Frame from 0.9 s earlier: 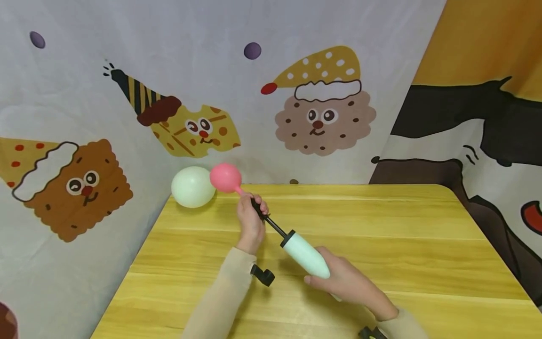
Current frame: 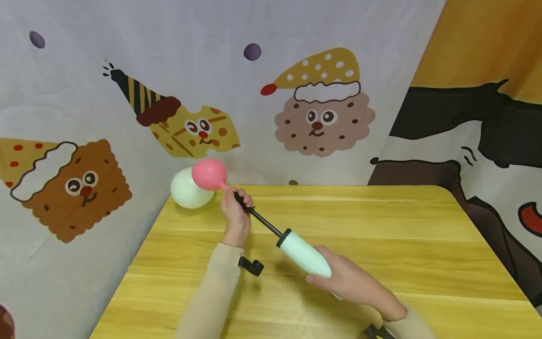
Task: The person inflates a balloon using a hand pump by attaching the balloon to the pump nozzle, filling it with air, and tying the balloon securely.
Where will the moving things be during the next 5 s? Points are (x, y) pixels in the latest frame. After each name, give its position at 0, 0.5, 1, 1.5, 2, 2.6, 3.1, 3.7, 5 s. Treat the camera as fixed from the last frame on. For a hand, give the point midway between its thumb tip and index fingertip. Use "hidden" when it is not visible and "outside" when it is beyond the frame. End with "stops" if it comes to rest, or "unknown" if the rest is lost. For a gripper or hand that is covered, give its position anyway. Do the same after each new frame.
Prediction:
pink balloon: (209, 174) (230, 181) (238, 181) (206, 174) (233, 184) (221, 175) (218, 173) (238, 184) (234, 183)
mint green hand pump: (302, 251) (297, 256) (291, 246) (307, 256) (292, 250) (297, 249) (307, 256) (291, 247) (295, 251)
left hand: (236, 190) (253, 200) (261, 201) (233, 189) (257, 203) (245, 192) (239, 190) (260, 205) (260, 204)
right hand: (308, 264) (302, 269) (294, 258) (312, 268) (298, 262) (304, 261) (314, 269) (296, 259) (299, 263)

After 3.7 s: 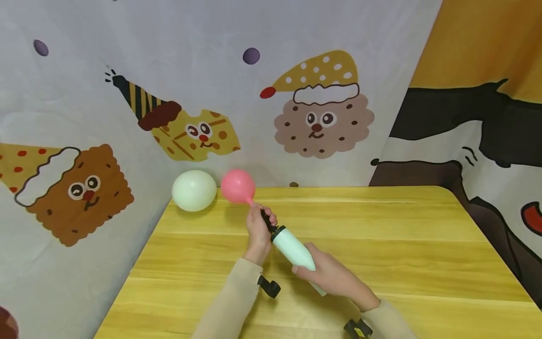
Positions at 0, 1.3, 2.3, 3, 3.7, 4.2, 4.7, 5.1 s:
pink balloon: (238, 186) (235, 185) (210, 179) (235, 187) (212, 177) (233, 186) (229, 184) (204, 180)
mint green hand pump: (291, 249) (295, 253) (304, 259) (291, 248) (306, 257) (296, 252) (292, 248) (307, 259)
left hand: (260, 207) (260, 206) (236, 196) (260, 207) (238, 194) (259, 206) (252, 202) (234, 196)
right hand: (297, 261) (300, 264) (310, 271) (296, 259) (313, 268) (301, 263) (299, 260) (313, 270)

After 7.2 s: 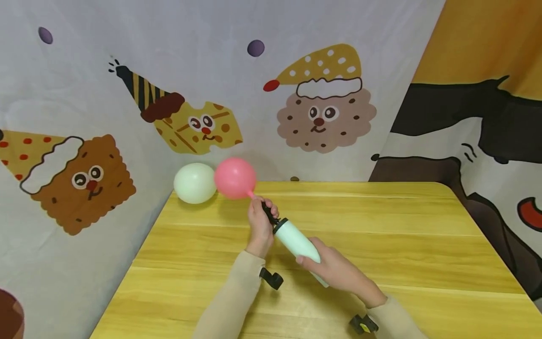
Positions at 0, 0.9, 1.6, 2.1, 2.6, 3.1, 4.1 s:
pink balloon: (235, 178) (216, 174) (227, 173) (214, 169) (234, 175) (208, 171) (230, 176)
mint green hand pump: (293, 240) (293, 245) (292, 243) (302, 252) (290, 239) (298, 245) (290, 240)
left hand: (261, 199) (246, 193) (252, 195) (245, 190) (262, 199) (238, 187) (259, 200)
right hand: (301, 253) (301, 257) (300, 255) (308, 263) (295, 249) (307, 255) (296, 249)

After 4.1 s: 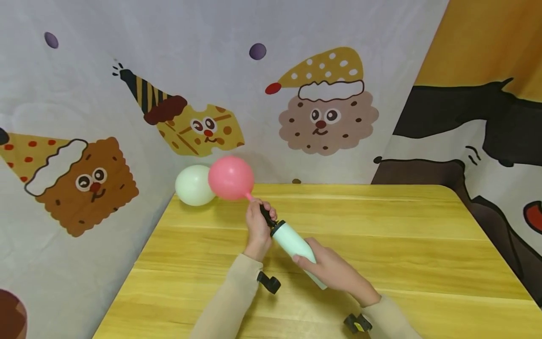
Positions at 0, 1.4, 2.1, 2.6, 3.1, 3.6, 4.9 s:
pink balloon: (231, 178) (232, 183) (200, 170) (231, 173) (230, 177) (199, 174) (214, 172)
mint green hand pump: (291, 243) (289, 244) (309, 257) (297, 248) (291, 243) (311, 259) (299, 248)
left hand: (260, 202) (260, 205) (234, 189) (261, 199) (260, 201) (231, 192) (245, 192)
right hand: (297, 251) (295, 252) (317, 265) (303, 256) (299, 254) (317, 267) (308, 256)

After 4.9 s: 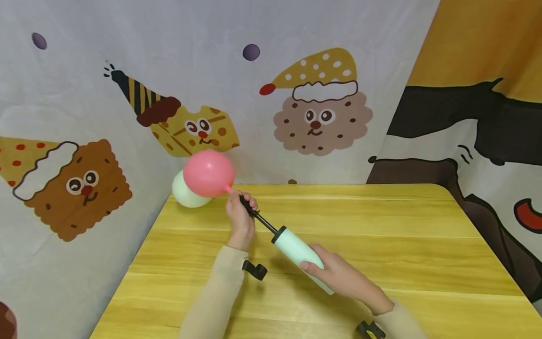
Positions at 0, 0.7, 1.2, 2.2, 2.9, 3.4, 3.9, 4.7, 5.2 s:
pink balloon: (208, 173) (208, 171) (227, 174) (201, 170) (230, 174) (231, 174) (228, 174) (237, 167) (248, 173)
mint green hand pump: (295, 249) (296, 253) (286, 241) (299, 257) (285, 241) (283, 240) (285, 238) (315, 244) (356, 232)
left hand: (240, 193) (242, 194) (259, 201) (231, 193) (260, 201) (256, 198) (251, 193) (254, 197) (262, 207)
right hand: (304, 256) (303, 261) (293, 248) (306, 264) (293, 249) (292, 249) (294, 249) (328, 254) (368, 242)

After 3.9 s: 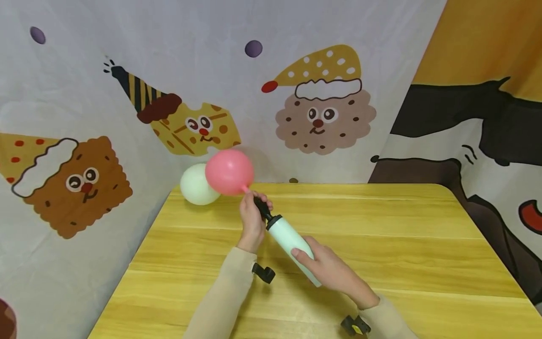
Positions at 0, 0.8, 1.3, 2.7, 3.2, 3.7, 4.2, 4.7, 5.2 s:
pink balloon: (229, 172) (238, 165) (250, 171) (280, 187) (287, 190) (297, 196) (297, 201) (307, 192) (325, 182)
mint green hand pump: (288, 239) (318, 246) (360, 234) (392, 234) (370, 238) stops
left hand: (252, 192) (255, 195) (263, 206) (277, 223) (283, 228) (294, 234) (300, 239) (303, 237) (302, 242)
right hand: (296, 249) (329, 255) (370, 242) (402, 232) (333, 232) (302, 225) (294, 230) (300, 219) (317, 207)

